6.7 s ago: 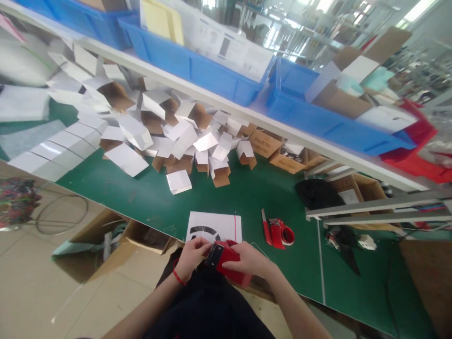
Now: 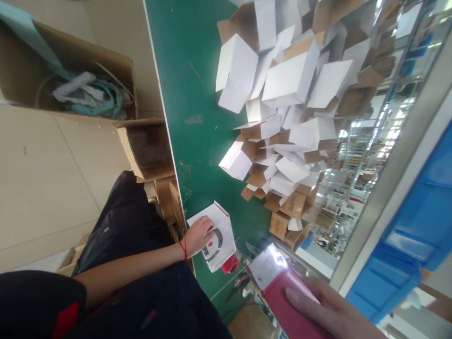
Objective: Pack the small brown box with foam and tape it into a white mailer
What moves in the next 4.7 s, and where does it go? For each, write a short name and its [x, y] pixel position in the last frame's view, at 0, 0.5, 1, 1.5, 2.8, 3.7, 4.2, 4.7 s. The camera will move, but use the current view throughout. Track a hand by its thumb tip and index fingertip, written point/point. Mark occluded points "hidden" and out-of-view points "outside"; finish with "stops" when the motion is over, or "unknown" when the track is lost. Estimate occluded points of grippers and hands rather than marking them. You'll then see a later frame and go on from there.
white box with black and red logo: [213, 235] [221, 241] [228, 254] [233, 257] [234, 259] [236, 262] [237, 265] [256, 294]
red tape dispenser: hidden hidden [262, 322] [250, 291] [230, 293] [220, 299] [227, 308] [262, 332]
left hand: [212, 231]/[213, 233] [211, 234]/[213, 227] [201, 259]/[223, 250] [212, 261]/[231, 250] [214, 274]/[242, 263] [216, 294]/[219, 288] [219, 292]/[214, 290] [246, 309]/[237, 312]

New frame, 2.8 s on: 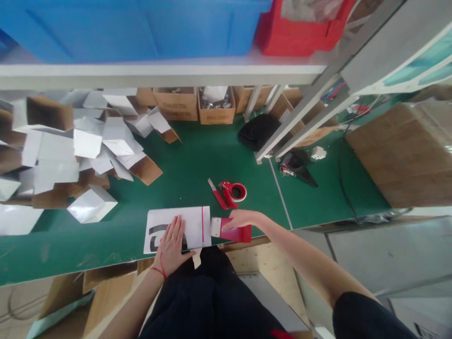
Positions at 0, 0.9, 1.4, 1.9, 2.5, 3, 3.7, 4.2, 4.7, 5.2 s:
white box with black and red logo: [178, 230] [182, 227] [185, 227] [159, 245] [149, 243] [155, 235] [159, 235] [161, 232] [164, 232] [166, 233]
red tape dispenser: [232, 229] [245, 237] [245, 239] [187, 256] [168, 255] [169, 255] [182, 244] [178, 246] [178, 248] [184, 251]
left hand: [196, 250]/[184, 221] [221, 251]/[224, 241] [219, 247]/[217, 251] [135, 283]/[136, 294] [145, 246]/[129, 228] [144, 250]/[136, 231] [139, 248]/[139, 229] [136, 232]/[142, 221] [138, 231]/[144, 219] [140, 230]/[146, 219]
right hand: [224, 230]/[233, 228] [238, 235]/[247, 237] [238, 236]/[246, 240] [170, 258]/[193, 254] [154, 252]/[170, 253] [152, 254]/[169, 257] [166, 245]/[180, 244] [162, 249]/[179, 246] [160, 256]/[178, 246] [168, 257]/[189, 247]

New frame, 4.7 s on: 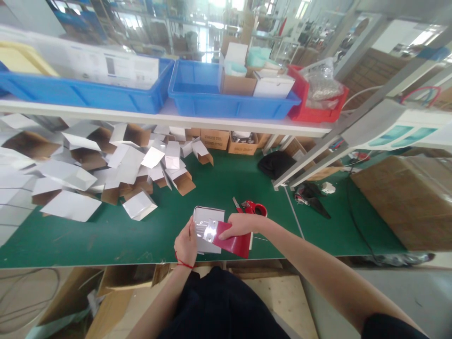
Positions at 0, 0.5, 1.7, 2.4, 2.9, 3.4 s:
red tape dispenser: [230, 237] [235, 240] [229, 239] hidden hidden [246, 242]

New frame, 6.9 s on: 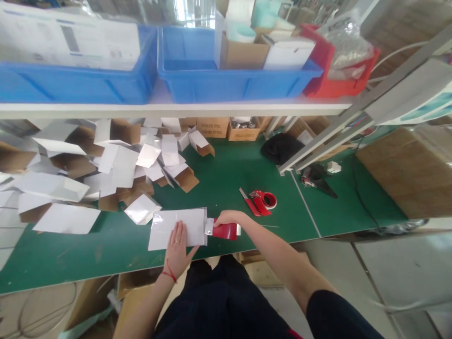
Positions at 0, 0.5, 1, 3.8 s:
white box with black and red logo: [177, 229] [187, 222] [191, 221] [185, 223]
red tape dispenser: hidden [225, 232] [235, 236] [240, 213]
left hand: [196, 243]/[183, 224] [207, 236]/[197, 215] [208, 242]/[207, 213] [167, 218]/[164, 228]

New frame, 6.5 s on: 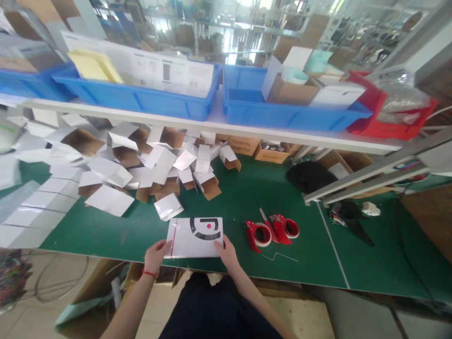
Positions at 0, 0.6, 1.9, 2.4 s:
red tape dispenser: [258, 234] [258, 230] [261, 244] [261, 244]
left hand: [171, 241]/[169, 244] [174, 239]/[172, 242] [159, 230]/[167, 229] unknown
right hand: [217, 242]/[217, 236] [251, 236]/[255, 232] [245, 223]/[232, 227] unknown

